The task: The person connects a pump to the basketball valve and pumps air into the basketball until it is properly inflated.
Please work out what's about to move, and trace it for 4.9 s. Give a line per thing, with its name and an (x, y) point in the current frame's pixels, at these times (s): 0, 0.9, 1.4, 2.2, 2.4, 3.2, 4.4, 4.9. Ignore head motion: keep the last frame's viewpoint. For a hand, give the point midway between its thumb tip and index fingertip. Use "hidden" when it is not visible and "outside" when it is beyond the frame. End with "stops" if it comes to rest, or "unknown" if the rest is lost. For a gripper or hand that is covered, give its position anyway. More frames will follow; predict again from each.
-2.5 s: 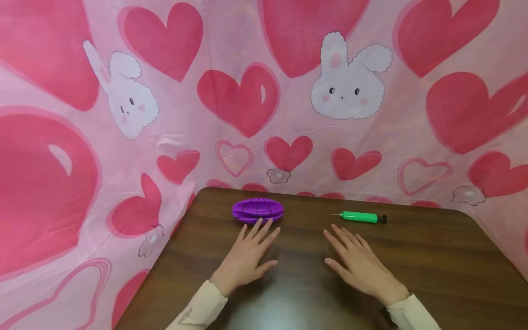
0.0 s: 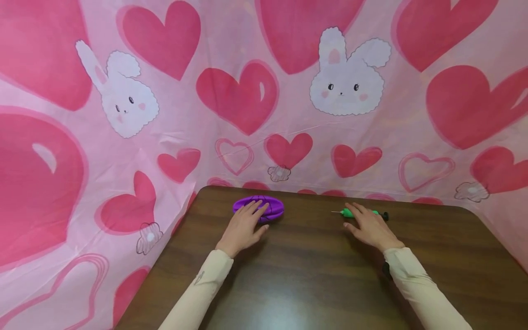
purple mini basketball: (258, 208) (258, 208) (259, 207) (258, 207) (259, 209) (268, 221) (269, 237) (270, 237)
green hand pump with black plunger: (361, 214) (361, 214) (360, 213) (359, 215) (357, 217) (338, 224) (322, 235) (324, 234)
left hand: (268, 217) (271, 211) (273, 214) (270, 217) (269, 219) (276, 226) (283, 227) (291, 234)
right hand: (348, 216) (347, 212) (348, 214) (349, 218) (346, 220) (325, 227) (310, 239) (318, 239)

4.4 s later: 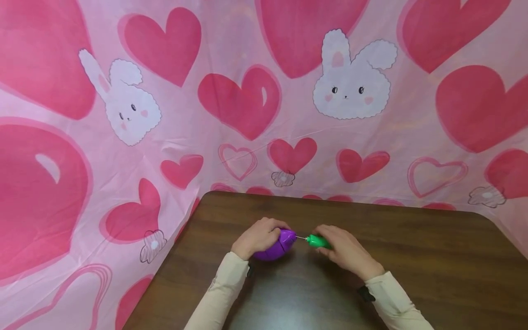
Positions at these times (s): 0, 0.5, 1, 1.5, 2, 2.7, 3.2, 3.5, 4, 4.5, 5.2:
left hand: (287, 233) (296, 240) (295, 241) (293, 241) (291, 240) (291, 241) (292, 241) (292, 241) (291, 241) (294, 238) (306, 239)
right hand: (315, 246) (323, 247) (330, 243) (337, 242) (335, 242) (330, 243) (322, 244) (322, 243) (326, 243) (334, 243) (334, 245)

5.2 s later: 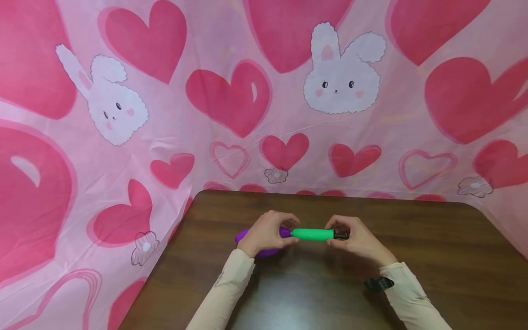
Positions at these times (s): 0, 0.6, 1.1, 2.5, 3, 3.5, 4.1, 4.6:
green hand pump with black plunger: (314, 235) (314, 234) (314, 233) (314, 229) (311, 225) (309, 224) stops
left hand: (300, 236) (316, 239) (315, 238) (312, 233) (309, 230) stops
right hand: (327, 241) (327, 240) (334, 239) (355, 232) (374, 227) (375, 226) (358, 231) (339, 233)

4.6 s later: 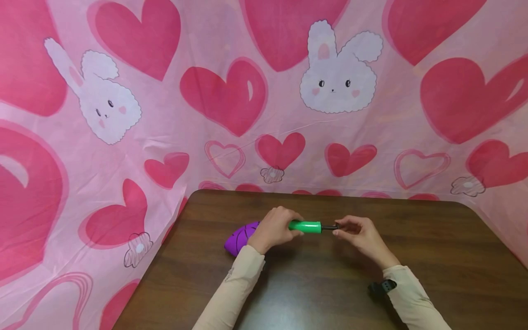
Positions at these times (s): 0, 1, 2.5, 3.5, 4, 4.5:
right hand: (335, 232) (332, 231) (365, 219) (344, 226) (330, 231) (330, 231)

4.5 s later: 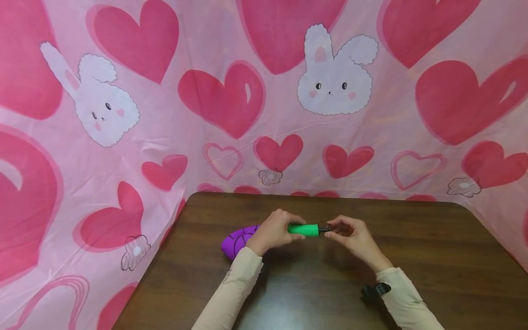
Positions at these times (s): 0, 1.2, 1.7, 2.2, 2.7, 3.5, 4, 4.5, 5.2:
right hand: (327, 232) (353, 220) (360, 218) (355, 220) (339, 226) (324, 234) (324, 232) (326, 232) (351, 220)

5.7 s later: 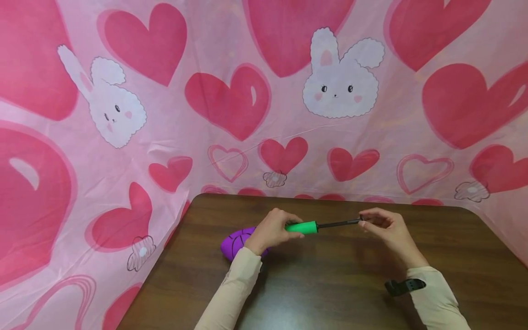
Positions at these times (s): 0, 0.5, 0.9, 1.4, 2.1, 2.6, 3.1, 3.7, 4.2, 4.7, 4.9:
right hand: (362, 221) (355, 223) (341, 229) (328, 235) (329, 234) (335, 233) (358, 223) (357, 221) (342, 229) (327, 235) (326, 235)

